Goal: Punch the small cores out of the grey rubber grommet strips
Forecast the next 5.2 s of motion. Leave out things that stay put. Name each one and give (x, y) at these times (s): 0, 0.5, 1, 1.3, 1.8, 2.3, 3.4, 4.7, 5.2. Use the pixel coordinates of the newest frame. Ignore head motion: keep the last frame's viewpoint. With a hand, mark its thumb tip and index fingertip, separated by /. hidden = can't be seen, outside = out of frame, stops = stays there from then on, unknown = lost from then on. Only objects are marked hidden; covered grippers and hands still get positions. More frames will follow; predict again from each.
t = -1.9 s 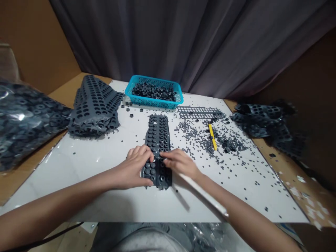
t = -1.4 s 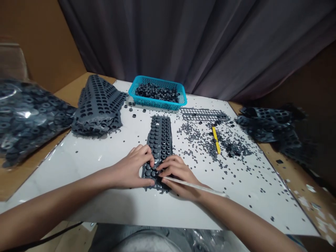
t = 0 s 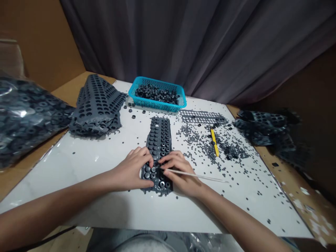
wooden stick: (193, 175) (190, 195) (191, 184) (191, 184) (190, 202) (190, 188) (186, 191) (182, 185) (185, 164)
left hand: (150, 181)/(151, 168) (150, 181)/(150, 169) (150, 181)/(150, 169) (150, 182)/(150, 169) (150, 182)/(149, 170) (150, 183)/(148, 171) (150, 168)/(149, 170) (150, 169)/(149, 170) (150, 161)/(151, 162)
right hand: (167, 168)/(165, 168) (159, 174)/(156, 175) (161, 178)/(158, 176) (160, 179)/(158, 176) (160, 172)/(158, 173) (167, 160)/(165, 161) (158, 166)/(156, 167) (160, 159)/(156, 158) (162, 162)/(159, 161)

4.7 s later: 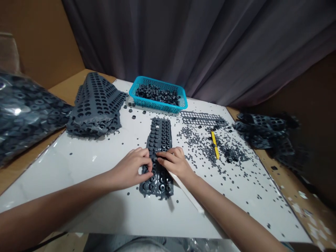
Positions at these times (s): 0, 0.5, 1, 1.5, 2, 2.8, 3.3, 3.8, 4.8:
wooden stick: (183, 188) (187, 167) (187, 188) (192, 169) (189, 170) (189, 192) (190, 182) (190, 178) (189, 185)
left hand: (150, 172)/(149, 173) (151, 164)/(151, 164) stops
right hand: (161, 161)/(156, 160) (163, 165)/(160, 164) (161, 166)/(158, 166) (168, 156)/(165, 156) (161, 170)/(159, 167) (159, 173)/(157, 172) stops

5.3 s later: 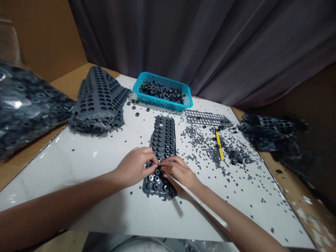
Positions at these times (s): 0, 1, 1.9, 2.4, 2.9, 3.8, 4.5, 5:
wooden stick: (193, 197) (196, 175) (194, 193) (196, 183) (196, 175) (191, 171) (187, 183) (192, 162)
left hand: (154, 163)/(155, 165) (155, 165)/(157, 165) (154, 163)/(155, 166) (154, 164)/(155, 166) (155, 164)/(156, 165) (153, 157)/(155, 161) (157, 167)/(159, 166) (157, 164)/(160, 155)
right hand: (165, 173)/(162, 173) (167, 171)/(164, 169) (166, 173)/(160, 170) (169, 165)/(166, 164) (167, 171)/(164, 169) (165, 161)/(163, 159) (164, 157)/(160, 156) (169, 152)/(167, 151)

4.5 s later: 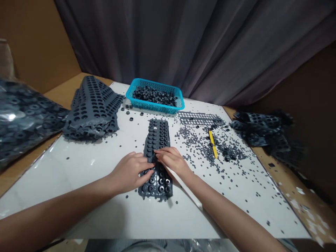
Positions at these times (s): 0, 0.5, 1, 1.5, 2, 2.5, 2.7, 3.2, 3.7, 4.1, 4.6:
wooden stick: (181, 183) (185, 161) (180, 172) (178, 174) (183, 151) (179, 166) (177, 160) (178, 149) (177, 156) (178, 145) (177, 142)
left hand: (152, 169)/(155, 168) (152, 166)/(155, 157) stops
right hand: (159, 159)/(155, 158) (163, 153)/(161, 153) (158, 156)/(155, 155) (159, 154)/(154, 153) (161, 147)/(159, 147) (158, 151)/(156, 150) (159, 143)/(156, 142) (159, 145)/(157, 144) (158, 144)/(156, 144) (163, 135)/(160, 134) (159, 139)/(157, 138)

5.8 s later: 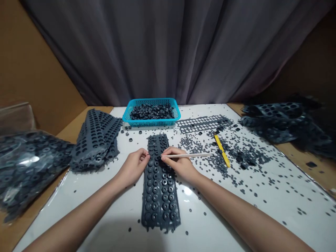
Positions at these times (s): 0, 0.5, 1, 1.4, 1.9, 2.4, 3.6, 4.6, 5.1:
wooden stick: (187, 155) (186, 155) (185, 155) (186, 156) (188, 159) (188, 170) (186, 157) (188, 166) (190, 157)
left hand: (152, 157)/(149, 159) (158, 157)/(148, 150) (158, 157)/(147, 150) (157, 157)/(147, 150) (157, 157)/(147, 151) (158, 157)/(148, 151) (156, 157)/(147, 150) (157, 158)/(148, 151) (144, 148)/(142, 156)

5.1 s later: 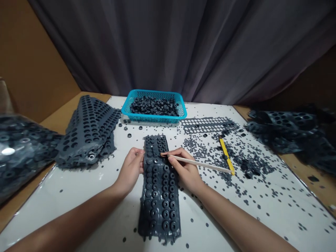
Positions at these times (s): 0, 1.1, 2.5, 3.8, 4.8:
wooden stick: (198, 164) (196, 165) (193, 162) (190, 166) (196, 152)
left hand: (145, 148)/(142, 155) (157, 158)/(154, 147) (156, 165)/(157, 149) (157, 167)/(157, 149) (155, 161)/(151, 138)
right hand: (169, 157)/(168, 157) (167, 160)/(165, 160) (169, 150)/(166, 151) (164, 156)/(161, 156) (169, 148)/(168, 149)

